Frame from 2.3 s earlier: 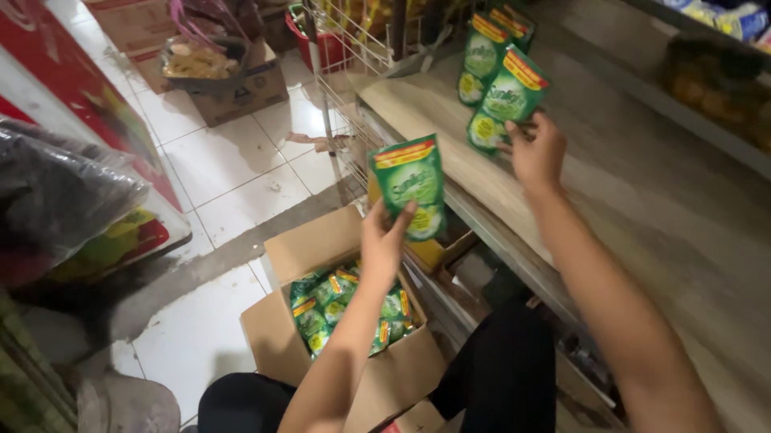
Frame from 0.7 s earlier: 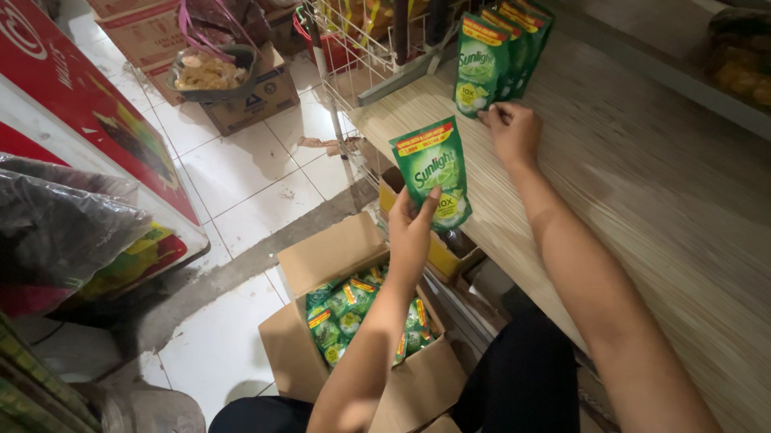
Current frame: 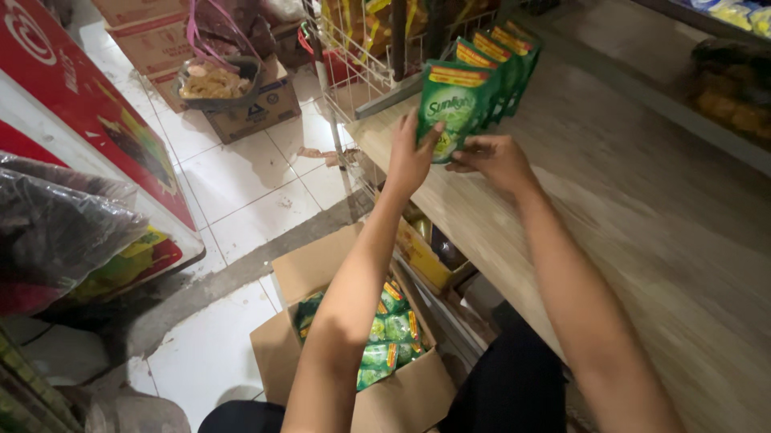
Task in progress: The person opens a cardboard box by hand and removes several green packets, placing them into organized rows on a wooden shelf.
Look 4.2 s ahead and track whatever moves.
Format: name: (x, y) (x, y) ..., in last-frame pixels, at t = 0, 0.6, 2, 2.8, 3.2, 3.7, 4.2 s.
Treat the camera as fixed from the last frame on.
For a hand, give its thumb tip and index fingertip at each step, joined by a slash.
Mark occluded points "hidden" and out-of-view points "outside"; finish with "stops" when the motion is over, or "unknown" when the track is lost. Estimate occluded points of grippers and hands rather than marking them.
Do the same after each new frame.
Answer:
green Sunlight soap pouch: (452, 112) (443, 97) (458, 111) stops
green Sunlight soap pouch: hidden hidden hidden (372, 355) (371, 361) (397, 377) (405, 417)
green Sunlight soap pouch: hidden hidden hidden (375, 334) (373, 337) (386, 365) (376, 427)
left hand: (441, 126)/(423, 106) (447, 134)/(413, 101) (350, 275)/(348, 252) (336, 331)/(336, 325) (347, 331)/(343, 319) (384, 389)/(375, 340) outside/(387, 410)
right hand: (455, 155)/(454, 149) (462, 135)/(464, 131) (391, 185)/(394, 172) (394, 345)/(400, 314) (390, 345)/(393, 332) (403, 366)/(394, 355) (386, 395)/(383, 377)

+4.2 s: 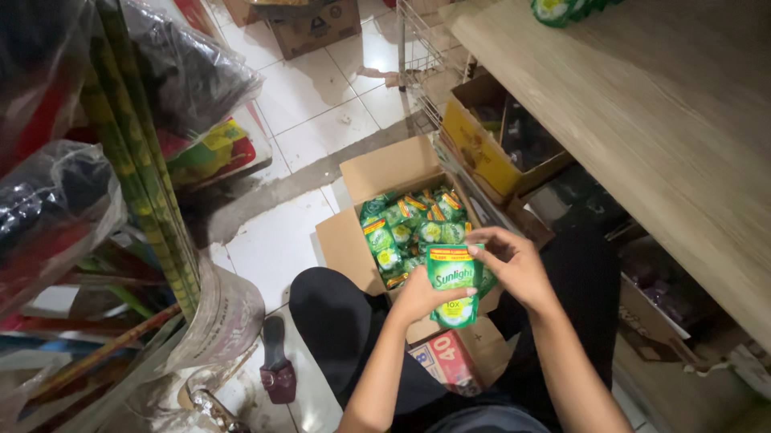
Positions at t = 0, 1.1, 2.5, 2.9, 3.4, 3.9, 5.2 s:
green Sunlight soap pouch: (482, 275) (457, 226) (520, 189) outside outside outside outside
green Sunlight soap pouch: (453, 285) (432, 252) (429, 196) (455, 142) (479, 137) (495, 146) outside
left hand: (470, 295)/(464, 272) (430, 234)/(431, 225) (440, 204)/(426, 179) (466, 149)/(453, 125) (488, 143)/(477, 119) (504, 149)/(493, 124) (503, 92)/(483, 76)
right hand: (470, 251)/(466, 238) (466, 246)/(451, 248) (500, 233)/(526, 178) (556, 40)/outside (533, 45)/(560, 13) (535, 38)/(564, 10) (549, 11)/(547, 13)

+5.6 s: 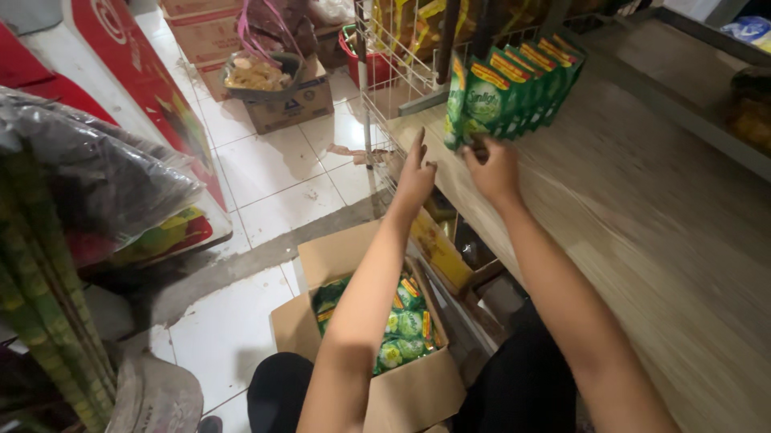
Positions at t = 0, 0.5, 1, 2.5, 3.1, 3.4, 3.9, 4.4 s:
green Sunlight soap pouch: hidden hidden hidden (409, 305) (412, 319) (390, 325) (366, 328) (353, 318)
left hand: (433, 164)/(422, 125) (448, 173)/(445, 135) (457, 161)/(447, 116) (350, 322)/(349, 315) (351, 333)/(350, 325) (368, 336)/(359, 312) (367, 328)/(363, 320) (350, 312)/(350, 310)
right hand: (465, 149)/(470, 137) (462, 147)/(465, 147) (469, 147)/(477, 147) (403, 347)/(404, 343) (420, 337)/(430, 312) (410, 338)/(407, 326) (407, 308)/(409, 299) (426, 345)/(421, 318)

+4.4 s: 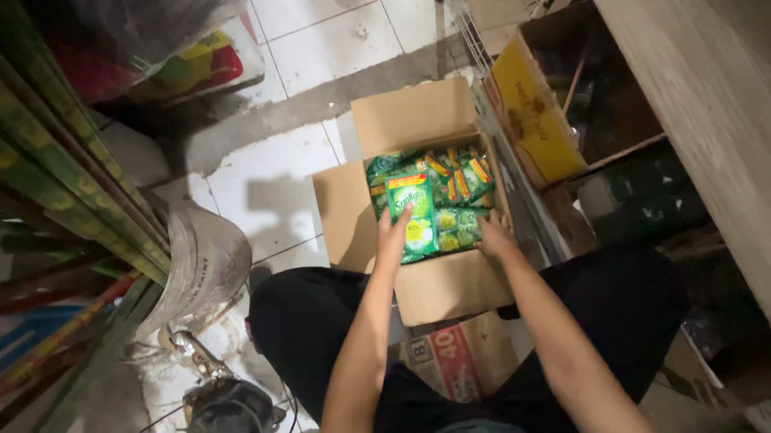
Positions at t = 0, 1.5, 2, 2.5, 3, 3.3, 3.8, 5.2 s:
green Sunlight soap pouch: (464, 223) (562, 355) (698, 349) outside outside outside outside outside
green Sunlight soap pouch: (412, 214) (536, 326) (691, 313) outside outside outside outside outside
left hand: (409, 207)/(407, 202) (543, 351)/(547, 311) (689, 339)/(669, 280) outside outside/(748, 144) (770, 160)/(757, 137) outside/(767, 141) outside
right hand: (477, 248)/(477, 219) (595, 310)/(597, 289) (665, 333)/(672, 302) outside outside outside outside outside

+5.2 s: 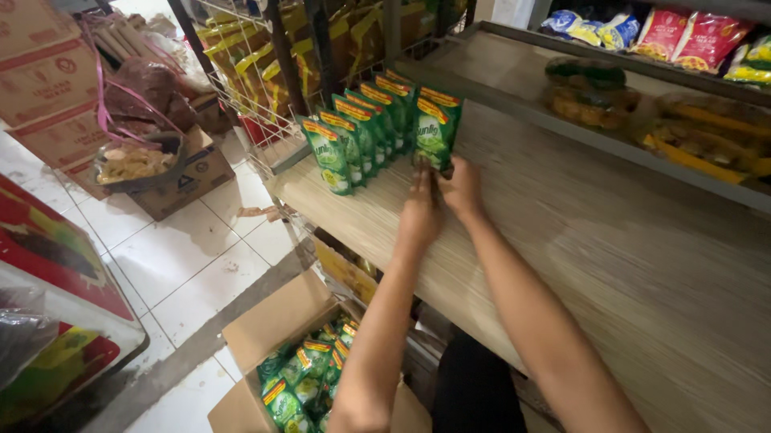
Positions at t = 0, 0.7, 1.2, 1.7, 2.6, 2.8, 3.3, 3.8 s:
green Sunlight soap pouch: (431, 135) (427, 133) (425, 130) (427, 130) (400, 161) hidden hidden hidden
green Sunlight soap pouch: hidden hidden hidden hidden hidden hidden (355, 381) (318, 399)
left hand: (435, 190)/(424, 161) (435, 195)/(423, 162) (437, 185)/(422, 161) (438, 180)/(423, 159) (340, 290)/(340, 262) (284, 342)/(283, 328) (285, 396)/(287, 389) (328, 419)/(308, 379)
right hand: (433, 168)/(440, 163) (444, 145)/(444, 159) (441, 145)/(436, 161) (443, 146)/(440, 162) (305, 196)/(306, 187) (266, 339)/(263, 329) (374, 383)/(365, 359) (317, 397)/(310, 387)

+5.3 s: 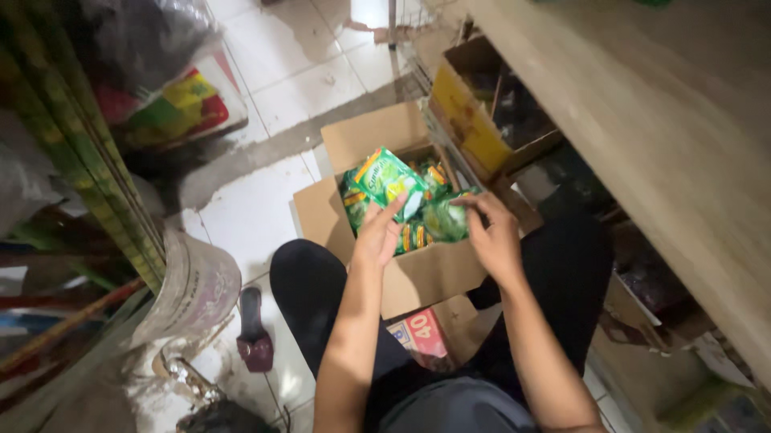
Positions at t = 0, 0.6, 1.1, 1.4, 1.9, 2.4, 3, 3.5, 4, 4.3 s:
green Sunlight soap pouch: (448, 216) (483, 258) (487, 265) (493, 250) (486, 243) (470, 206) outside outside outside outside
green Sunlight soap pouch: (392, 183) (428, 201) (440, 207) (400, 187) (442, 215) (426, 198) (490, 171) (533, 149) (545, 164) (553, 167)
left hand: (401, 199)/(395, 179) (443, 237)/(435, 192) (455, 248)/(444, 196) (399, 202)/(397, 179) (455, 231)/(465, 219) (443, 208)/(451, 195) (494, 168)/(493, 157) (533, 145)/(528, 133) (546, 157)/(545, 145) (556, 160)/(556, 149)
right hand: (467, 207)/(457, 199) (474, 246)/(477, 230) (484, 253)/(487, 244) (512, 260)/(498, 231) (487, 179)/(487, 154) (496, 194)/(487, 189) outside/(689, 14) (652, 0)/(665, 8) outside outside/(648, 2)

